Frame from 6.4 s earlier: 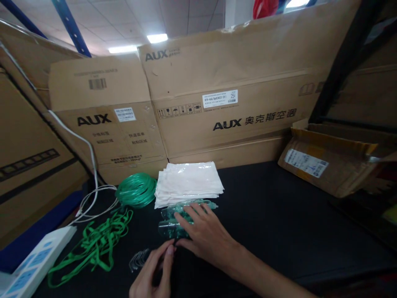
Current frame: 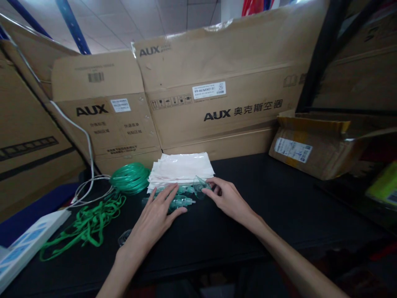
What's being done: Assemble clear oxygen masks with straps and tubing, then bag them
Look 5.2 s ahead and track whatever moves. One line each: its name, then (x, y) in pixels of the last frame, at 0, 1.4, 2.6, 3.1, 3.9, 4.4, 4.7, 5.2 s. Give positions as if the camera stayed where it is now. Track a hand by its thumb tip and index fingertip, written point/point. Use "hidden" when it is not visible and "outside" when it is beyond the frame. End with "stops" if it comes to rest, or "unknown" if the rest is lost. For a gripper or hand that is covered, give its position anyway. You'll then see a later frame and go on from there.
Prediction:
clear green oxygen mask: (202, 187) (218, 220) (222, 227) (227, 222) (227, 221) (227, 221) (226, 221) (216, 222)
metal nose clip: hidden hidden hidden hidden hidden hidden (139, 222) (198, 213)
left hand: (184, 208)/(180, 186) (214, 225)/(216, 216) (211, 223)/(217, 226) (134, 240)/(130, 223) (142, 237)/(141, 225) (145, 236)/(144, 224) (146, 231)/(144, 215) (202, 222)/(204, 205)
right hand: (203, 190)/(203, 186) (221, 235)/(214, 212) (220, 236)/(215, 219) (222, 220)/(219, 212) (222, 221)/(218, 212) (222, 221)/(218, 211) (222, 220)/(217, 211) (211, 229)/(207, 217)

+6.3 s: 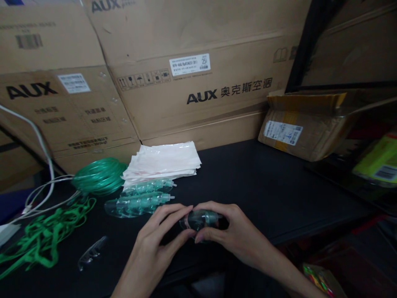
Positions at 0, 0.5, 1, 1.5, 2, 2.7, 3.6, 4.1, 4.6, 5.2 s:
clear green oxygen mask: (200, 221) (198, 222) (198, 223) (200, 225) (199, 224) (198, 224) (198, 222) (198, 217) (193, 215) (200, 220)
metal nose clip: (186, 221) (185, 219) (187, 221) (188, 226) (187, 226) (185, 222) (184, 217) (186, 209) (184, 207) (189, 220)
left hand: (189, 228)/(194, 209) (190, 228)/(192, 209) (187, 226)/(191, 214) (184, 222)/(187, 215) (185, 220)/(189, 216) (183, 220)/(187, 215) (182, 220)/(182, 211) (187, 216)/(187, 228) (182, 214)/(180, 234) (187, 218)/(187, 235)
right hand: (191, 241)/(188, 222) (195, 246)/(187, 213) (195, 238)/(190, 221) (193, 240)/(190, 225) (194, 236)/(191, 225) (195, 237)/(188, 221) (198, 238)/(188, 214) (197, 236)/(192, 208) (195, 238)/(194, 200) (193, 245)/(203, 214)

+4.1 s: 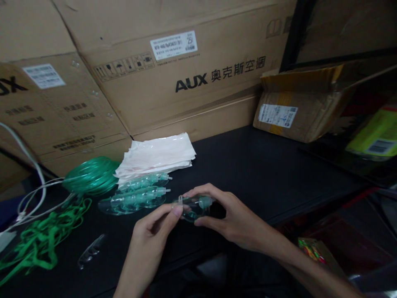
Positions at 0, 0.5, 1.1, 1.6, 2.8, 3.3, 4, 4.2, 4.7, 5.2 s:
clear green oxygen mask: (193, 208) (188, 206) (194, 211) (196, 220) (190, 217) (188, 211) (188, 207) (188, 206) stops
metal nose clip: (181, 201) (179, 199) (183, 211) (188, 219) (185, 211) (183, 208) (186, 206) stops
left hand: (182, 208)/(183, 219) (177, 206)/(177, 225) (181, 210)/(183, 226) (184, 214)/(184, 233) (182, 209)/(176, 199) (179, 205)/(180, 198) (181, 205)/(183, 199) (182, 208)/(182, 198) (181, 210)/(181, 201) (182, 213)/(182, 204)
right hand: (194, 226)/(186, 199) (191, 228)/(188, 191) (188, 236)/(198, 205) (191, 223)/(194, 221) (195, 214)/(188, 223) (188, 216)/(181, 222) (188, 210)/(184, 197) (190, 209)/(183, 199) (193, 216)/(180, 208) (193, 214)/(179, 205)

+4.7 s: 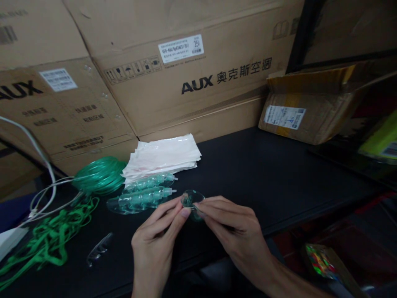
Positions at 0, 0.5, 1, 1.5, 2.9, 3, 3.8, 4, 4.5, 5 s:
clear green oxygen mask: (193, 204) (194, 204) (191, 206) (196, 215) (192, 233) (192, 218) (194, 223) (193, 222) (196, 228) (201, 230)
metal nose clip: (193, 208) (195, 209) (193, 212) (196, 216) (186, 225) (187, 214) (194, 221) (193, 219) (196, 220) (202, 221)
left hand: (188, 210)/(188, 201) (190, 213)/(190, 204) (188, 212)/(188, 205) (189, 215)/(184, 198) (180, 212)/(178, 217) (174, 211)/(172, 215) (186, 221)/(187, 235) (186, 219)/(188, 236) (187, 223)/(195, 221) (189, 227)/(197, 224)
right hand: (201, 217)/(189, 208) (201, 215)/(188, 206) (199, 217)/(189, 209) (202, 223)/(196, 224) (198, 215)/(191, 203) (200, 211)/(195, 198) (205, 227)/(193, 219) (206, 226)/(194, 219) (207, 230)/(190, 220) (207, 228)/(194, 225)

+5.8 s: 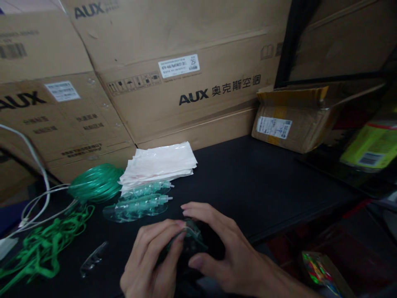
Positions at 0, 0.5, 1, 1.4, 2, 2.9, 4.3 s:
clear green oxygen mask: (191, 237) (191, 213) (185, 205) (191, 211) (205, 215) (208, 216) (200, 215)
metal nose clip: (191, 232) (188, 212) (178, 209) (182, 214) (197, 213) (198, 212) (201, 204)
green elastic strap: hidden hidden hidden hidden hidden outside (200, 197)
left hand: (177, 230)/(184, 230) (171, 214)/(173, 216) (181, 212)/(185, 207) (181, 212)/(189, 203) (174, 217)/(184, 219) outside (190, 210)/(194, 208)
right hand: (186, 269)/(182, 219) (185, 236)/(190, 198) (194, 215)/(201, 181) (197, 220)/(190, 199) (205, 219)/(202, 207) (206, 211)/(205, 209) (210, 210)/(206, 186)

